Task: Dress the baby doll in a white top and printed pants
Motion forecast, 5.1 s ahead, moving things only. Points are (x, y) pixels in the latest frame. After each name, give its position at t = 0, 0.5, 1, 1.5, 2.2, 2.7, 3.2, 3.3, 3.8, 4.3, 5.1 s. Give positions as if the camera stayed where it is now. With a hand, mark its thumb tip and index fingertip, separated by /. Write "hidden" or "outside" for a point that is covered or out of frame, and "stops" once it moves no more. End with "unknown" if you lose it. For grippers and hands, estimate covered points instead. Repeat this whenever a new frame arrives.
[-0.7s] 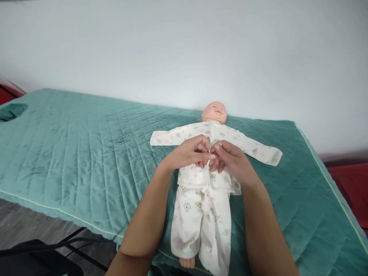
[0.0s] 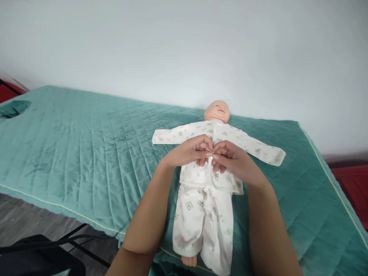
left hand: (214, 154)/(210, 151) (211, 159)/(210, 154) (210, 160)/(209, 158) (209, 156)/(209, 157) (187, 132)/(191, 126) (174, 135)/(174, 128) (160, 145)/(159, 134) (159, 146)/(161, 134) (151, 143)/(155, 135) (151, 165)/(154, 158) outside
right hand: (212, 155)/(212, 153) (214, 153)/(213, 153) (214, 151)/(215, 152) (216, 149)/(217, 150) (233, 139)/(232, 133) (239, 142)/(241, 133) (271, 161)/(277, 153) (271, 162)/(277, 154) (269, 161)/(275, 154) (268, 163)/(278, 154) (264, 265)/(286, 242)

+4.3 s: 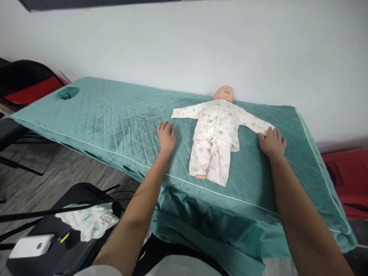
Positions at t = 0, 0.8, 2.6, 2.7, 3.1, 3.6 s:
teal bed cover skirt: (207, 224) (207, 224) (224, 186) (215, 190) (210, 195) (220, 194)
left hand: (171, 129)/(173, 126) outside/(176, 273) (225, 270)/(231, 256) (216, 258)/(222, 248) (215, 254)/(222, 245) (206, 249)/(214, 242)
right hand: (260, 133)/(270, 128) (245, 181)/(258, 163) (252, 183)/(243, 166) (240, 182)/(231, 169) (237, 190)/(230, 181) (254, 194)/(246, 184)

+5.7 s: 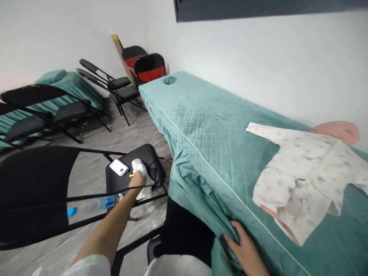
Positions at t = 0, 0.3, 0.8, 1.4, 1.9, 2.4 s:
right hand: (226, 233)/(227, 225) (223, 240)/(224, 230) (227, 244)/(224, 235) (222, 242)/(221, 232) (222, 245)/(221, 236) (223, 241)/(224, 236)

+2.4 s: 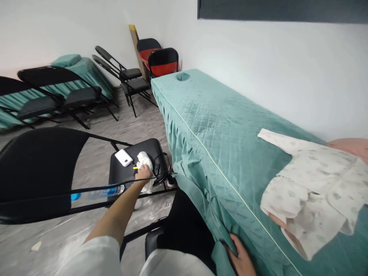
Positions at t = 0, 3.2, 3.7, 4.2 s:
teal bed cover skirt: (212, 213) hidden hidden (220, 226)

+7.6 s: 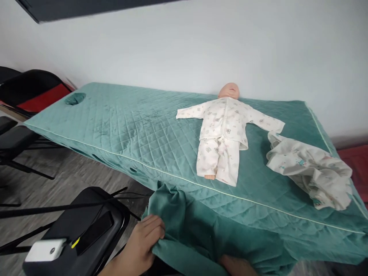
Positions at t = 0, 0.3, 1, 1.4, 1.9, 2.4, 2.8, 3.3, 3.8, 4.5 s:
teal bed cover skirt: (198, 238) (208, 246) (206, 222) stops
left hand: (154, 238)/(159, 244) outside (200, 138)/(205, 137) (223, 100)/(227, 95) (223, 102)/(226, 99) (222, 102)/(228, 97) (224, 105)/(228, 106) stops

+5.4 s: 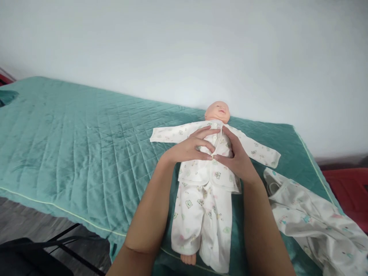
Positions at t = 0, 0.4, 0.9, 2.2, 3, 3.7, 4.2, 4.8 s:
white baby top: (212, 153) (211, 154) (212, 153) (209, 146) (213, 147) (211, 145) (213, 142) (211, 146)
left hand: (213, 161)/(215, 158) (212, 157)/(220, 156) (213, 151)/(212, 153) (190, 142)/(187, 134) (165, 142)/(166, 137) (187, 136)/(190, 128) (183, 130)/(189, 124) (185, 130)/(187, 125)
right hand: (215, 156)/(224, 129) (220, 146)/(217, 137) (225, 143)/(226, 153) (229, 142)/(233, 145) (261, 148)/(261, 142) (240, 150)/(240, 135) (240, 149)/(243, 135) (199, 133)/(197, 123)

